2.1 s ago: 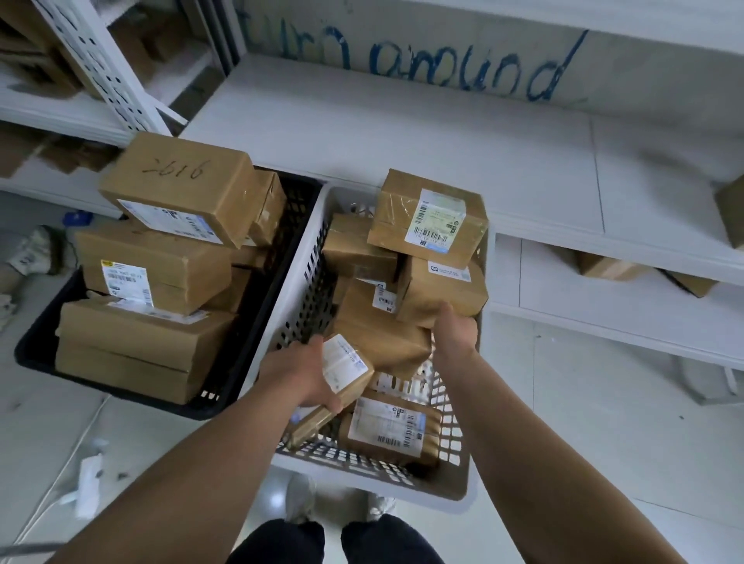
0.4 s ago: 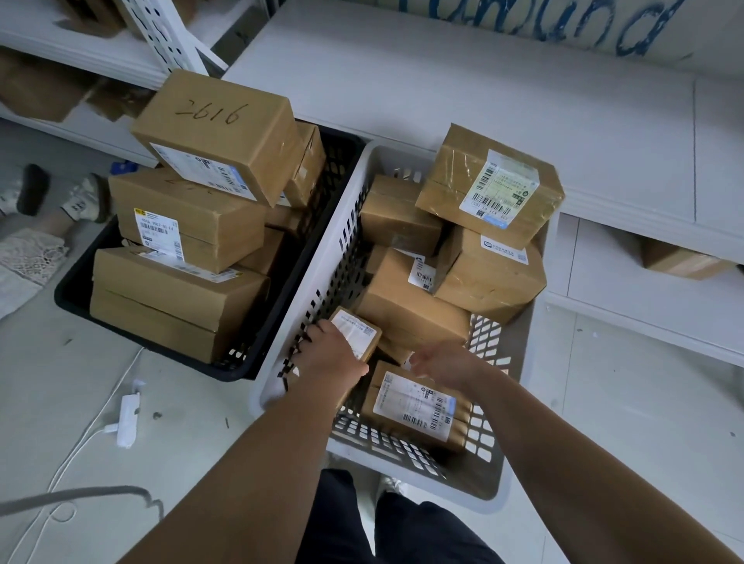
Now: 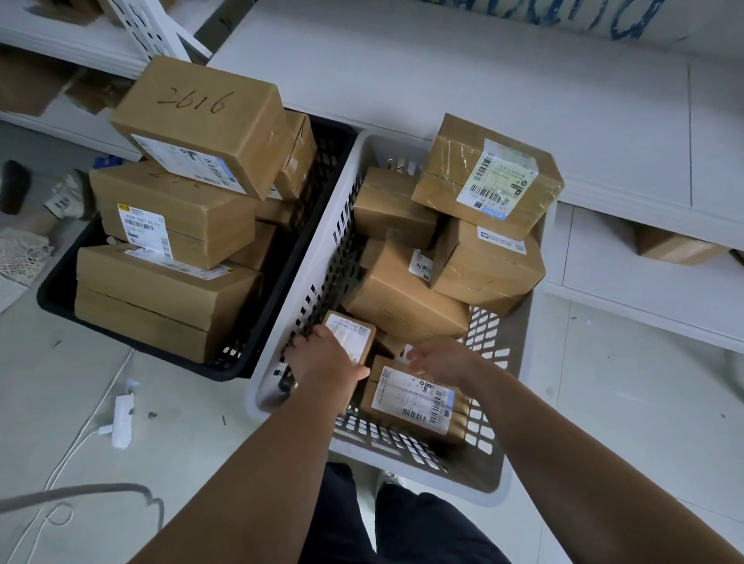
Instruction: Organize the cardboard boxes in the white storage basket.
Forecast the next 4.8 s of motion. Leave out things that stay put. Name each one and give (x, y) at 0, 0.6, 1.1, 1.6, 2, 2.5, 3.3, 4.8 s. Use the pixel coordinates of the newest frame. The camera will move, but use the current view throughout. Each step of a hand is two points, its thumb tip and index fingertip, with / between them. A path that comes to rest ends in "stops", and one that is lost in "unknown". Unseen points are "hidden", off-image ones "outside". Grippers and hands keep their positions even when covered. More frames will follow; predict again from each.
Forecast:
slim cardboard box with white labels: (342, 351) (340, 358) (336, 370) stops
large cardboard box with yellow-cornered label: (488, 267) (488, 267) (488, 267) (481, 262) (458, 262) (445, 277) (441, 293) (536, 298)
cardboard box with small blue-and-white label: (407, 297) (407, 297) (406, 297) (428, 320) (428, 320) (428, 320) hidden (398, 297)
taped cardboard box with greenish label: (488, 178) (488, 178) (488, 178) (488, 178) (486, 180) (492, 188) (485, 193) (485, 193)
left hand: (366, 369)/(313, 325) (363, 379)/(318, 342) (348, 307)/(345, 307) (457, 239)/(433, 242) (438, 201)/(405, 231) (438, 220)/(406, 239) (408, 277)/(392, 300) (402, 277)/(363, 287)
right hand: (415, 366)/(414, 367) (427, 369)/(428, 364) (467, 321)/(461, 332) (521, 278)/(520, 277) (515, 245)/(516, 260) (488, 261)/(481, 283) (473, 294)/(464, 310) (562, 316)/(557, 326)

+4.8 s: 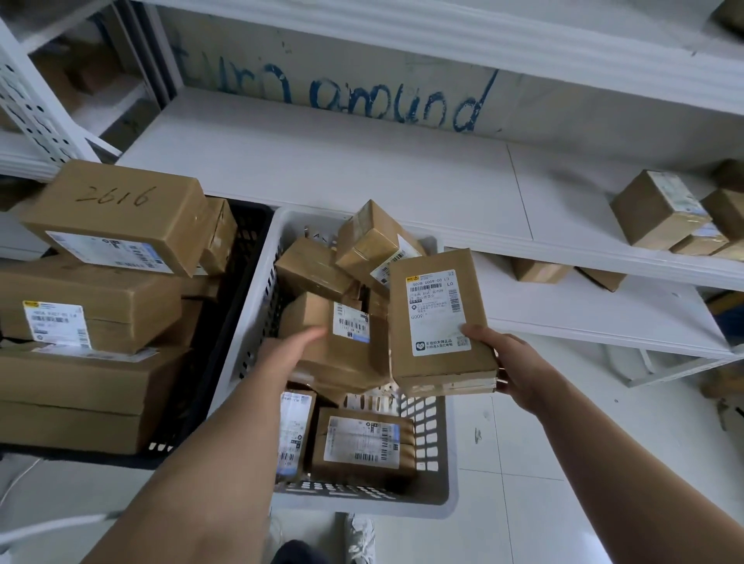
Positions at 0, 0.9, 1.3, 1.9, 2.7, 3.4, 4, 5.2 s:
large cardboard box with yellow-cornered label: (441, 321) (365, 413) (354, 437) (355, 430) (344, 444) (341, 444) (339, 452) (339, 452)
cardboard box with small blue-and-white label: (331, 343) (278, 286) (289, 274) (307, 294) (308, 290) (290, 278) (296, 273) (294, 266)
left hand: (332, 325)/(298, 343) (286, 282)/(205, 264) (289, 273)/(219, 254) (295, 291)/(253, 280) (288, 287)/(260, 290) (286, 285)/(219, 264) (293, 298)/(225, 257) (289, 286)/(221, 256)
right hand: (460, 330)/(462, 341) (388, 392)/(390, 361) (373, 407)/(364, 381) (377, 385)/(366, 373) (370, 402)/(360, 389) (382, 380)/(376, 383) (344, 387)/(356, 369) (348, 371)/(338, 367)

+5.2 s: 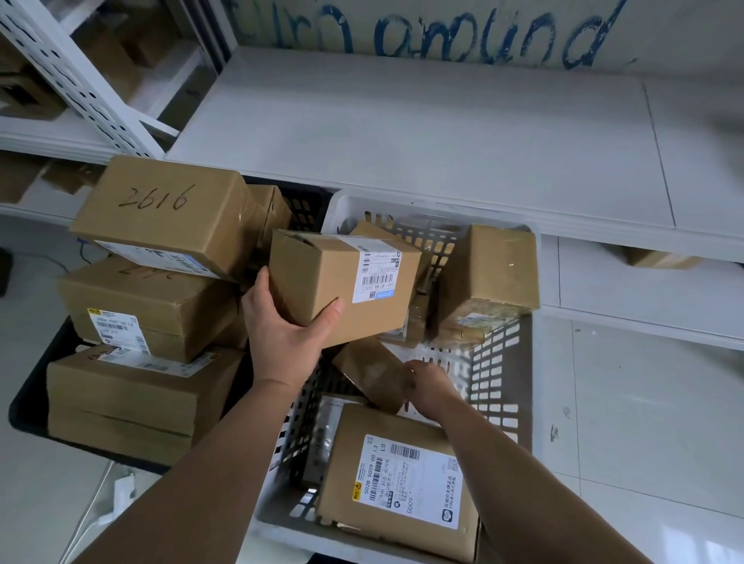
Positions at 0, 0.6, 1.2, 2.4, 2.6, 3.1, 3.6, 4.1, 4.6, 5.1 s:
large cardboard box with yellow-cornered label: (401, 483) (401, 483) (401, 483) (401, 483) (401, 483) (401, 483) (401, 483) (401, 483) (401, 483) (384, 458)
cardboard box with small blue-and-white label: (345, 285) (344, 285) (343, 285) (330, 280) (325, 275) (324, 279) (325, 271) (330, 271) stops
small cardboard box with tape-covered label: (373, 372) (373, 366) (380, 360) (383, 357) (375, 362) (381, 374) (368, 367) (376, 368) (361, 366) (363, 371)
left hand: (341, 303)/(266, 264) (338, 301)/(267, 261) (336, 298)/(265, 264) (321, 290)/(251, 266) (318, 285)/(243, 262) (317, 290)/(242, 261) (313, 284)/(245, 254) (320, 285)/(252, 254) stops
right hand: (410, 382)/(399, 374) (394, 392)/(404, 353) (384, 394)/(409, 330) (393, 365)/(429, 322) (409, 342)/(422, 347) (431, 348)/(413, 376) (405, 364)/(398, 374) (394, 396)/(417, 346) (387, 383)/(395, 344) (398, 391)/(409, 398)

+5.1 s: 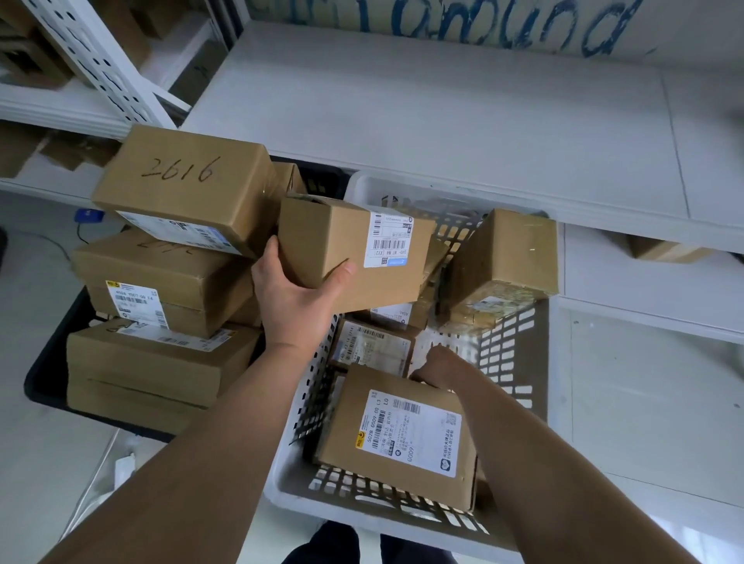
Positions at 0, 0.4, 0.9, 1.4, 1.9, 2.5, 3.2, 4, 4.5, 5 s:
large cardboard box with yellow-cornered label: (399, 436) (384, 451) (391, 452) stops
cardboard box with small blue-and-white label: (357, 252) (385, 280) (424, 338) (440, 347) (470, 339) (453, 356) (452, 361) (443, 348) (453, 354) (449, 347)
left hand: (351, 263)/(276, 234) (371, 289)/(306, 256) (410, 352)/(358, 295) (399, 374)/(382, 297) (392, 356)/(390, 311) (380, 346)/(388, 337) (388, 386)/(371, 345) (387, 384)/(372, 352) (384, 390)/(369, 349) (384, 389)/(371, 342)
right hand: (412, 373)/(422, 380) (428, 389)/(429, 397) (482, 355)/(490, 331) (451, 369)/(460, 292) (468, 373)/(495, 291) (462, 396)/(466, 317) (460, 399)/(465, 317) (452, 387)/(461, 311) (458, 397)/(469, 316) (444, 382)/(482, 312)

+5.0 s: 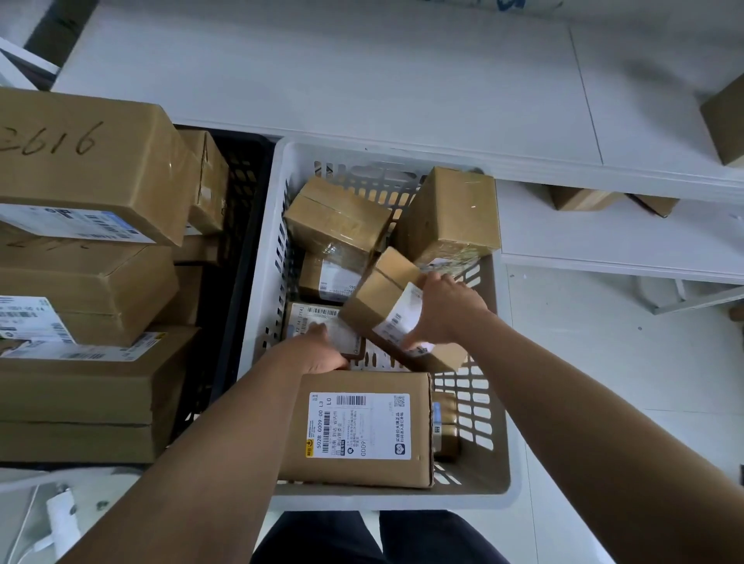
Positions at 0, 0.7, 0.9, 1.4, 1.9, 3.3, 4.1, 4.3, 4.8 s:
large cardboard box with yellow-cornered label: (356, 428) (356, 428) (356, 428) (356, 432) (356, 433) (367, 363) (330, 397) (331, 401) (332, 404)
cardboard box with small blue-and-white label: (402, 314) (407, 306) (407, 311) (428, 313) (434, 311) (543, 377) (468, 436) (442, 449) (442, 431)
left hand: (342, 366)/(323, 321) (351, 369)/(330, 328) (350, 365)/(338, 340) (356, 366)/(334, 354) (372, 362)/(343, 358) (399, 323)/(322, 303) (332, 370)/(321, 299) (349, 387)/(321, 311) (358, 385)/(338, 309)
right hand: (402, 349)/(430, 275) (375, 314)/(430, 278) (378, 300)/(429, 292) (400, 310)/(451, 308) (403, 304)/(449, 300) (459, 314)/(495, 307) (423, 375)/(436, 376) (439, 398)/(439, 395) (447, 403)/(451, 329)

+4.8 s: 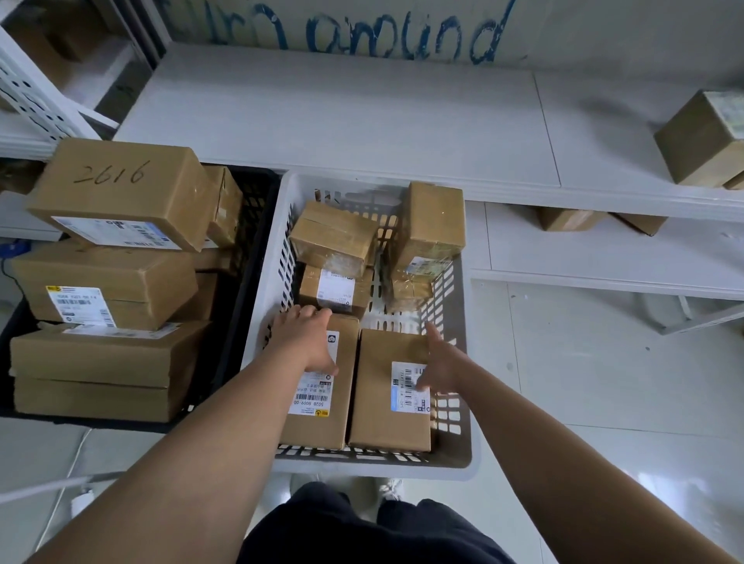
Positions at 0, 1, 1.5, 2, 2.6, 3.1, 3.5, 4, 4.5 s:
cardboard box with small blue-and-white label: (392, 390) (386, 371) stops
taped cardboard box with greenish label: (428, 229) (427, 230) (425, 262) (402, 277) (401, 284) (385, 270) (365, 272) (380, 283) (339, 289)
left hand: (339, 370)/(326, 308) (369, 333)/(370, 336) (366, 333)/(369, 333) (367, 314)/(349, 285) (381, 332)/(354, 265) (375, 303)/(354, 242) (352, 285)/(341, 224) (365, 304)/(365, 238) (323, 313)/(311, 252)
right hand: (417, 388)/(425, 327) (403, 230)/(448, 208) (413, 242)/(449, 232) (407, 243)/(429, 262) (392, 224)/(417, 269) (429, 277)/(427, 293) (420, 323)/(415, 327) (414, 321)/(408, 327) (421, 313)/(418, 307)

